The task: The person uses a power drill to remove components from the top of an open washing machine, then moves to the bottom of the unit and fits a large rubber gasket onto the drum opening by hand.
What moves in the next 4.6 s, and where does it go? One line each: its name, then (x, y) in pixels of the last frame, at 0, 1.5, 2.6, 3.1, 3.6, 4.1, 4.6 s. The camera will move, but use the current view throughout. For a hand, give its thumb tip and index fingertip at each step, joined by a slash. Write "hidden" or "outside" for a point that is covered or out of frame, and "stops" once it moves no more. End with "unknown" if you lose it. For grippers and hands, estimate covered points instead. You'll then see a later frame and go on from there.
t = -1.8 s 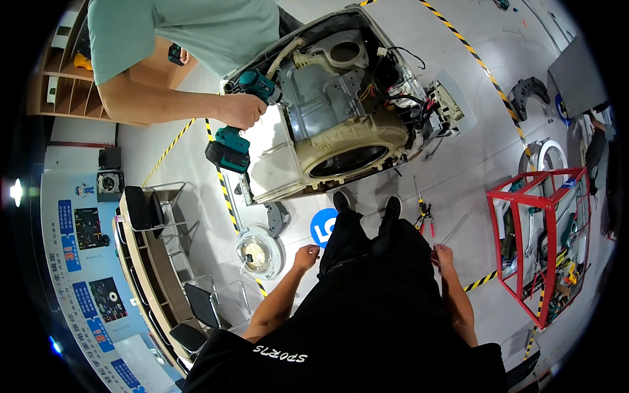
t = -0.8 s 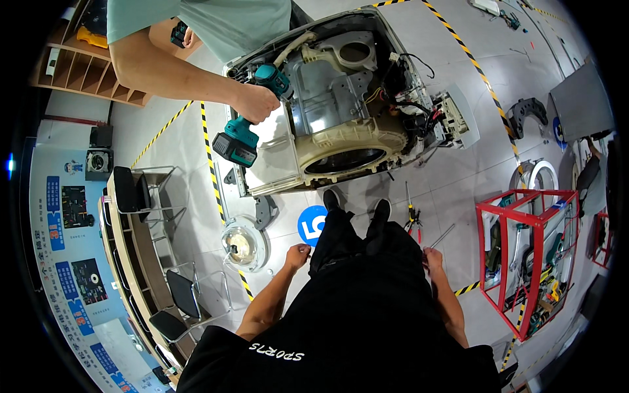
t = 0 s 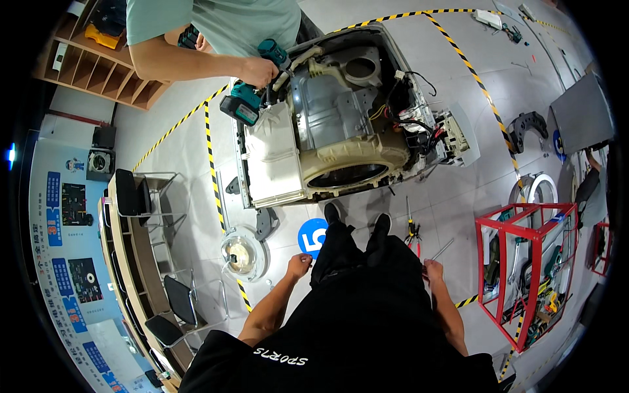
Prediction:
teal cordless power drill: (255, 81) (255, 81) (255, 81) (255, 81) (255, 81) (255, 81) (264, 144)
left hand: (311, 257)/(311, 259) (311, 258)/(311, 260) (299, 242)/(301, 242) (301, 235)/(303, 232) (263, 206)/(263, 199) (243, 161)/(242, 134) (252, 149)/(261, 129)
right hand: (425, 260)/(423, 262) (423, 261)/(421, 263) (415, 261)/(412, 264) (424, 258)/(421, 260) (420, 256)/(418, 258) (401, 262)/(400, 264) (367, 281)/(367, 282)

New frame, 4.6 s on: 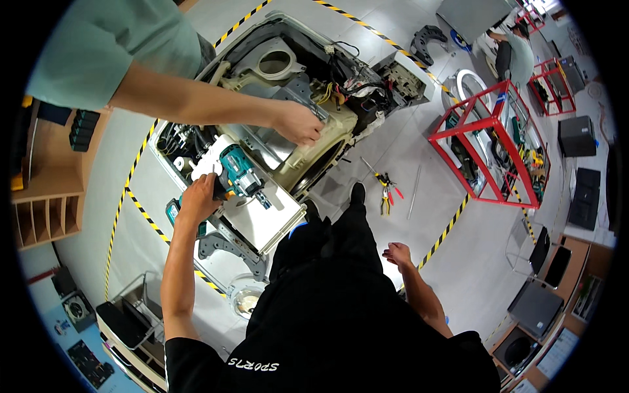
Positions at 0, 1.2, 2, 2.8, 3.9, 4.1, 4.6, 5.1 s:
teal cordless power drill: (218, 191) (225, 212) (383, 207) (449, 241) (532, 189) (536, 158) (528, 121) (512, 118)
left hand: (217, 203)/(213, 176) (239, 212)/(231, 182) (403, 201)/(398, 183) (422, 223)/(414, 221) (354, 193)/(353, 197) (362, 223)/(361, 223) (404, 304)/(403, 304) (430, 294)/(432, 295)
right hand: (389, 244)/(387, 245) (380, 213)/(377, 211) (422, 191)/(393, 193) (430, 238)/(424, 226) (514, 190)/(515, 187) (519, 161)/(519, 153) (513, 123)/(509, 106) (500, 119)/(495, 103)

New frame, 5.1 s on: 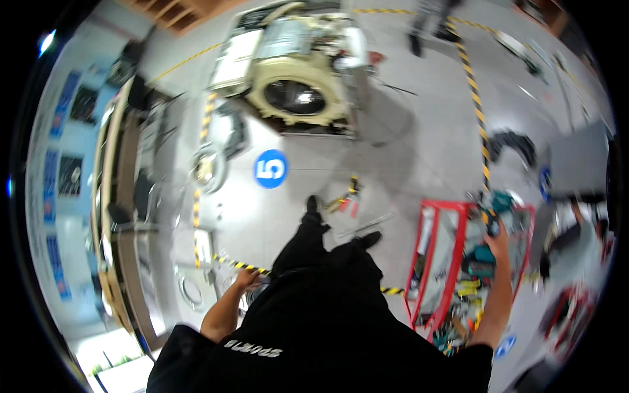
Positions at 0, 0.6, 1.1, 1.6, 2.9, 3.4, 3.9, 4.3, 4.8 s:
left hand: (258, 270)/(260, 275) (282, 277)/(285, 280) (277, 279)/(280, 282) (266, 292)/(269, 297) (269, 276)/(273, 278) (262, 275)/(267, 276) (299, 336)/(305, 336) (299, 333)/(304, 334) (284, 288)/(281, 292)
right hand: (486, 236)/(497, 218) (487, 235)/(504, 214) (489, 232)/(506, 218) (485, 236)/(506, 228) (444, 236)/(456, 226) (399, 225)/(407, 212) (401, 246)/(403, 241) (367, 223)/(371, 220) (415, 317)/(416, 307)

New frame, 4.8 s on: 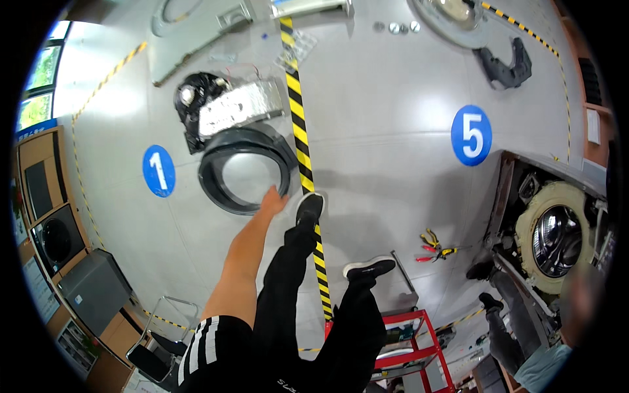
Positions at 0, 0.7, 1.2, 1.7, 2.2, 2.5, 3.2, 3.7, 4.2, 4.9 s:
large dark rubber gasket ring: (248, 171) (234, 203) (288, 332) hidden hidden hidden (595, 235) (575, 294) (576, 275) (565, 250)
left hand: (292, 198)/(275, 186) (222, 205)/(216, 215) (201, 343)/(214, 345) unknown
right hand: outside (387, 392)/outside (443, 365)/(440, 349) unknown

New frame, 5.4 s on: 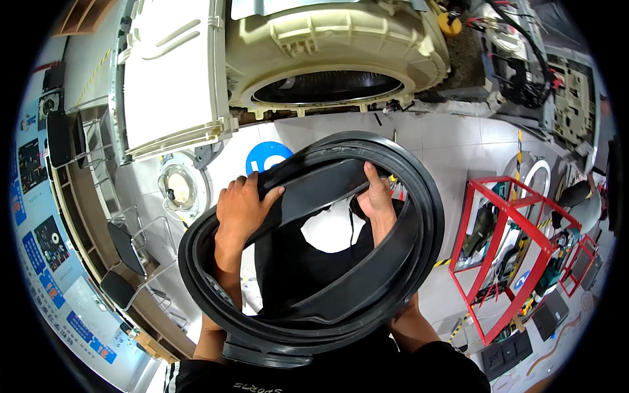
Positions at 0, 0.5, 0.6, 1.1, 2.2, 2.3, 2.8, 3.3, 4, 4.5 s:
large dark rubber gasket ring: (311, 248) (319, 199) (322, 194) (326, 187) (338, 184) (343, 182) (343, 188) (348, 193) (341, 196) (339, 198)
left hand: (280, 191)/(254, 175) (324, 179)/(318, 184) (329, 185)/(322, 189) (346, 212)/(353, 204) (392, 213)/(396, 210) (398, 214)/(402, 209) (353, 180)/(357, 183) (316, 138)/(325, 137) (309, 134)/(318, 129) (304, 133)/(315, 129)
right hand: (369, 165)/(362, 152) (354, 148)/(339, 145) (354, 146)/(339, 144) (348, 135)/(344, 132) (377, 123)/(354, 114) (372, 119)/(349, 110) (368, 119)/(351, 104) (364, 120)/(351, 104) (358, 129)/(347, 116) (354, 135)/(344, 128)

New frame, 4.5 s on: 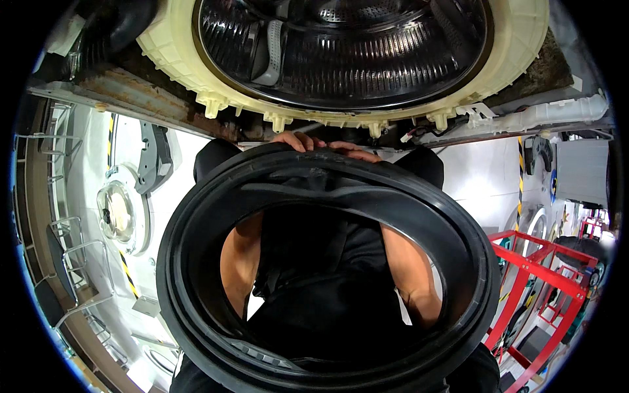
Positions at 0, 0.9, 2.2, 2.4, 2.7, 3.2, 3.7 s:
large dark rubber gasket ring: (328, 271) (333, 264) (342, 254) (340, 255) (335, 254) (332, 263) (330, 260)
right hand: (361, 168)/(348, 154) (368, 181)/(345, 159) (395, 149)/(361, 137) (393, 169)/(361, 150) (378, 183)/(355, 162) (368, 164)/(356, 153) (366, 164)/(348, 154)

